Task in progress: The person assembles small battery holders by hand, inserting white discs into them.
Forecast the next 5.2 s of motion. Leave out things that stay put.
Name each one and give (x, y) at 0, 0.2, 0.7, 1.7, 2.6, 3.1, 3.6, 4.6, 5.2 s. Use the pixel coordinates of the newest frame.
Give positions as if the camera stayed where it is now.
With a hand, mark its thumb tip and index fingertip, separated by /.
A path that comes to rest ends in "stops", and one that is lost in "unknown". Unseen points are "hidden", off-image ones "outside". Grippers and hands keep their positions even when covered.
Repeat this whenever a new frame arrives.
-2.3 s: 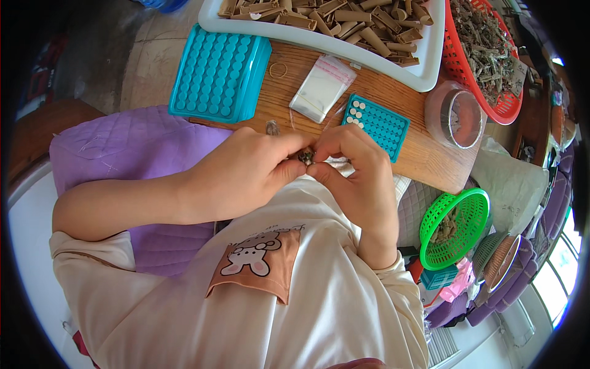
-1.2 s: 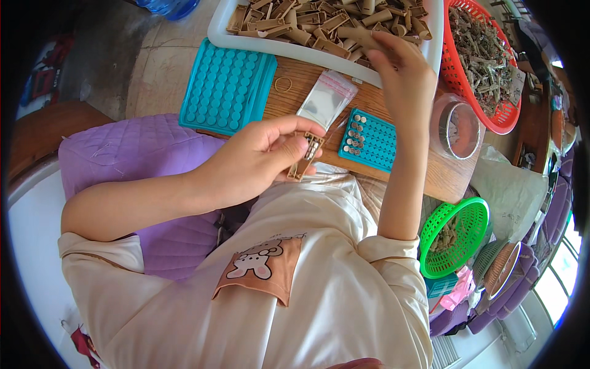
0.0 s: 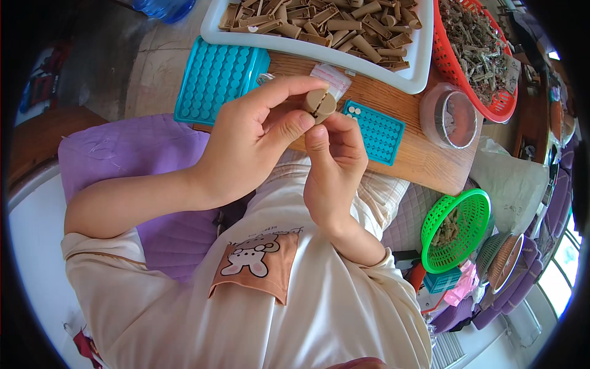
brown half shell with LED module: (314, 101) (319, 106) (318, 109) (299, 133) (293, 145) (296, 143) (296, 148) (294, 143) (286, 142)
brown plastic half shell: (325, 107) (319, 117) (319, 117) (305, 135) (299, 147) (301, 145) (301, 150) (299, 145) (291, 144)
small plastic insulating tab: hidden hidden hidden hidden (448, 115) (428, 116) (320, 134) (314, 133) (304, 131)
left hand: (316, 122)/(318, 88) (324, 134)/(323, 99) (333, 136)/(328, 106) (305, 112)/(316, 117) (303, 126)/(313, 130) (301, 119)/(312, 132) (305, 121)/(315, 137) (302, 119)/(313, 133) (293, 113)/(305, 129)
right hand: (315, 130)/(317, 111) (290, 129)/(306, 112) (282, 133)/(280, 129) (447, 114)/(448, 106) (452, 118)/(451, 110) (430, 124)/(438, 108) (327, 145)/(336, 118) (324, 135)/(327, 128) (311, 126)/(314, 128)

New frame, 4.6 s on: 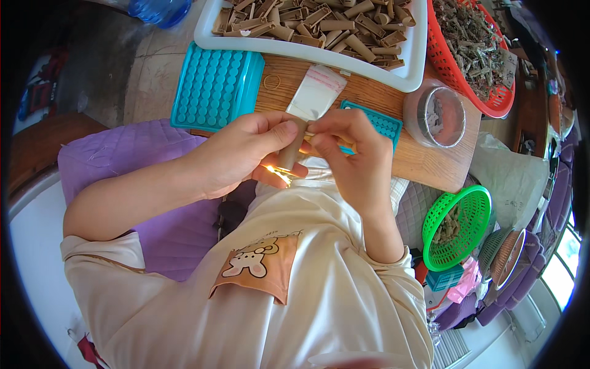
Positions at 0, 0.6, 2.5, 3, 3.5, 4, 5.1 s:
right hand: (319, 136)/(322, 129) (306, 128)/(310, 129) (473, 365)/outside (438, 342)/(426, 357) (451, 290)/(447, 296) (442, 93)/(445, 84) unknown

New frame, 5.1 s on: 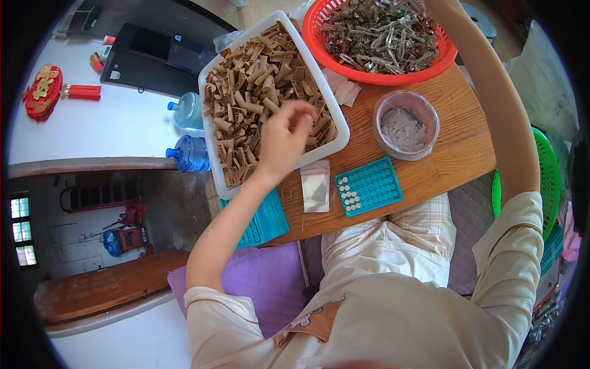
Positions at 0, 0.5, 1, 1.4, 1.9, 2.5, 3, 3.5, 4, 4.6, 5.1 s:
brown plastic half shell: hidden hidden hidden (286, 87) (273, 172) (292, 205) (267, 212) (280, 220) (282, 225) (281, 231) (291, 228)
LED module with clear stem: hidden hidden hidden hidden hidden (394, 25) (290, 213) (291, 222) (293, 227) (293, 236) (296, 232)
left hand: (309, 120)/(313, 115) (284, 84)/(286, 74) (303, 83)/(289, 78) (295, 97)/(291, 81) (278, 178)/(286, 153) (284, 199)/(298, 184) (275, 233)/(268, 193) (289, 242)/(281, 202) (290, 248)/(282, 206) (290, 253)/(286, 213) (295, 248)/(298, 214)

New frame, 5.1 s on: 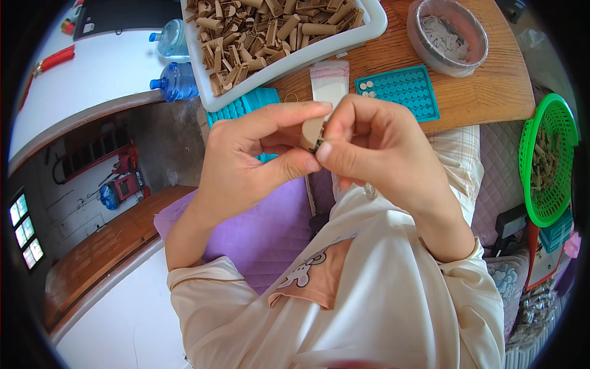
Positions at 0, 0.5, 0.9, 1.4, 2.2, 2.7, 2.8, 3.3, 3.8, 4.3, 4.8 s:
brown plastic half shell: (313, 133) (299, 119) (299, 120) (292, 118) (266, 110) (266, 112) (270, 111) (287, 111) (314, 133) (315, 149) (314, 144)
LED module with clear stem: (322, 139) (303, 122) (303, 127) (298, 122) (264, 106) (263, 107) (264, 105) (286, 108) (314, 135) (316, 144) (315, 139)
left hand: (320, 166)/(325, 109) (298, 136)/(314, 94) (309, 141)/(313, 95) (299, 134)/(303, 88) (250, 113)/(254, 70) (240, 113)/(258, 72) unknown
right hand: (319, 148)/(334, 148) (312, 125)/(320, 123) (322, 135)/(317, 121) (320, 132)/(316, 117) (307, 130)/(315, 104) (306, 140)/(298, 114) (306, 139)/(296, 112) (322, 134)/(316, 90) (328, 141)/(327, 119) (382, 85)/(377, 78) (382, 87)/(376, 79)

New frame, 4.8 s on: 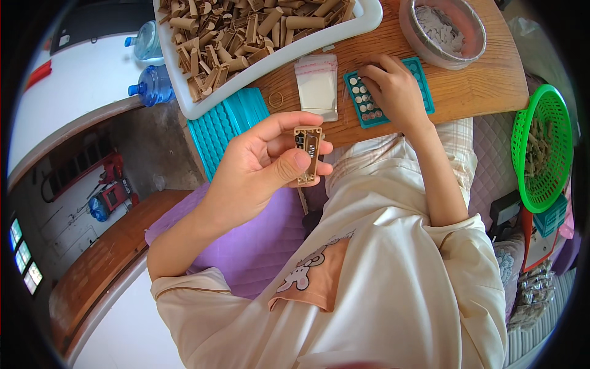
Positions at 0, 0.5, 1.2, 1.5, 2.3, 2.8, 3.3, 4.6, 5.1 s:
brown plastic half shell: (307, 155) (297, 136) (303, 148) (302, 145) (312, 149) (297, 135) (311, 136) (313, 139) (325, 143)
LED module with clear stem: (307, 149) (295, 130) (300, 135) (301, 132) (312, 143) (297, 129) (311, 137) (313, 134) (324, 146)
silvery white button battery: (362, 80) (306, 133) (306, 136) (306, 136) (315, 137) hidden hidden hidden hidden
silvery white button battery: hidden hidden hidden hidden hidden (375, 95) (368, 94) (317, 134) hidden
silvery white button battery: hidden hidden hidden hidden hidden hidden hidden (376, 105) (336, 138)
left hand: (310, 155)/(316, 117) (301, 140)/(304, 109) (304, 140)/(318, 122) (306, 135)/(315, 117) (313, 149)/(329, 129) (303, 123)/(314, 110) (321, 146)/(324, 118) (319, 138)/(328, 124) (334, 158)/(338, 133)
right hand: (372, 80)/(365, 72) (317, 145)/(321, 142) (320, 142)/(324, 134) (319, 140)/(321, 134) (333, 127)/(331, 112) (385, 93)/(382, 84) (374, 97)/(374, 92) (385, 107)/(383, 101) (345, 142)/(351, 137)

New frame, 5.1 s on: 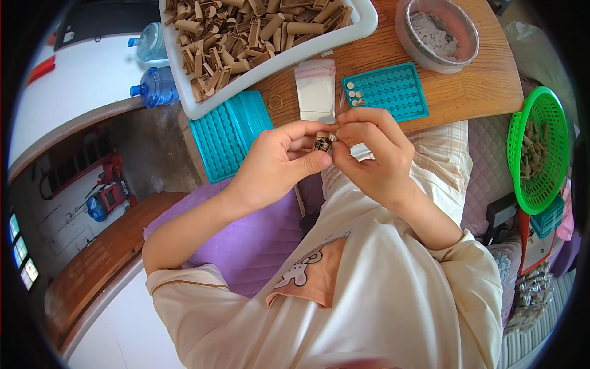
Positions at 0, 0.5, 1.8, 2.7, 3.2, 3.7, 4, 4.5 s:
brown plastic half shell: (323, 142) (321, 141) (282, 114) (257, 89) (278, 100) (248, 100) (277, 118) (290, 132)
LED module with clear stem: (322, 145) (320, 143) (282, 107) (266, 94) hidden hidden hidden hidden
silvery white button battery: (333, 137) (332, 142) (284, 100) hidden hidden hidden hidden hidden
brown plastic half shell: hidden hidden hidden (283, 88) (281, 111) (257, 108) (284, 122) (296, 136)
left hand: (331, 157)/(335, 133) (329, 155)/(335, 132) (282, 99)/(293, 84) (264, 100)/(261, 67) (292, 119)/(284, 84) (251, 111)/(266, 78) (273, 103)/(297, 98) (298, 117)/(316, 118)
right hand: (342, 142)/(347, 136) (344, 145)/(349, 142) (313, 3)/outside (287, 109)/(286, 82) (272, 129)/(277, 109) (320, 107)/(313, 83) (447, 30)/(439, 16) (436, 17)/(426, 7)

